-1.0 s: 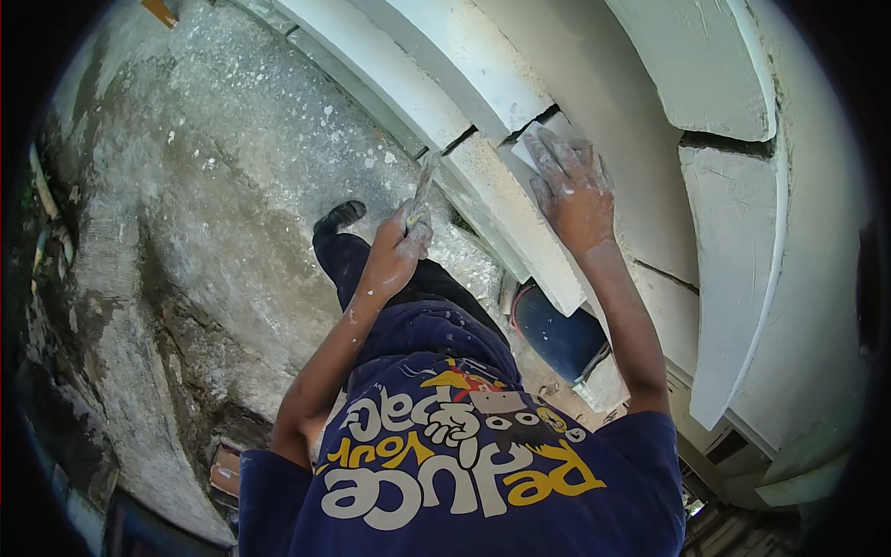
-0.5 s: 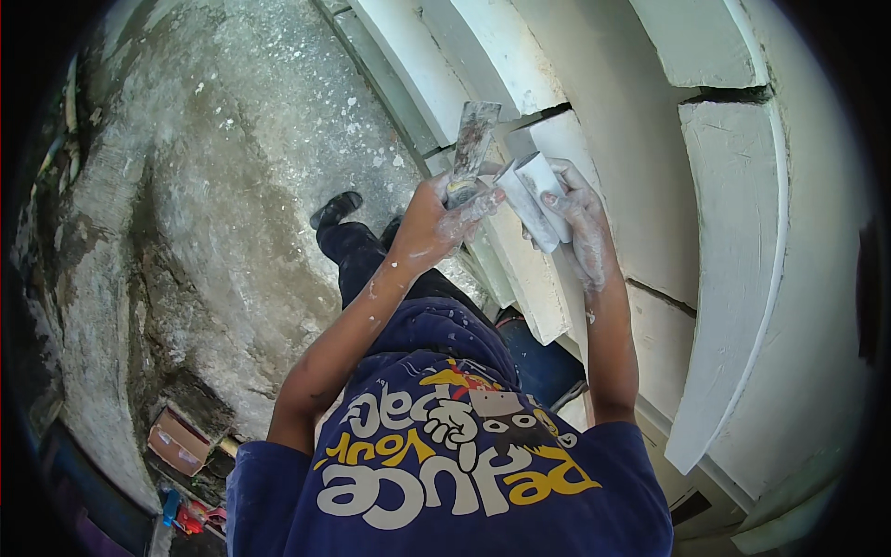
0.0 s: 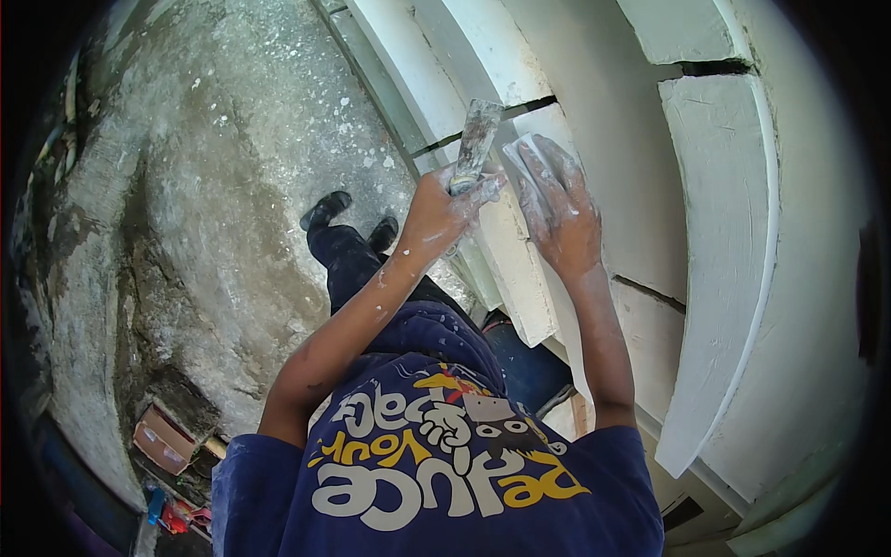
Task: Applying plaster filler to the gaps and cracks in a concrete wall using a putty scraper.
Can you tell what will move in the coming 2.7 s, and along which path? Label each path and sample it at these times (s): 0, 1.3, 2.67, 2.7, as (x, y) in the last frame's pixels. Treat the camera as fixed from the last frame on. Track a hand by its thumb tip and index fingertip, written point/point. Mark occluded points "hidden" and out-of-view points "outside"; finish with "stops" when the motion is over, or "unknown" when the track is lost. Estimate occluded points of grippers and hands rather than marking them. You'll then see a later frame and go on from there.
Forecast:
metal putty scraper: (473, 146) (385, 174) (401, 181) (400, 182)
folded white sandpaper: (529, 160) (549, 119) (560, 90) (548, 96)
left hand: (500, 185)/(494, 182) (410, 191)/(410, 186) (418, 196)/(420, 193) (417, 197)/(419, 194)
right hand: (524, 194)/(524, 150) (571, 134)/(551, 115) (561, 123)/(560, 114) (562, 124)/(556, 112)

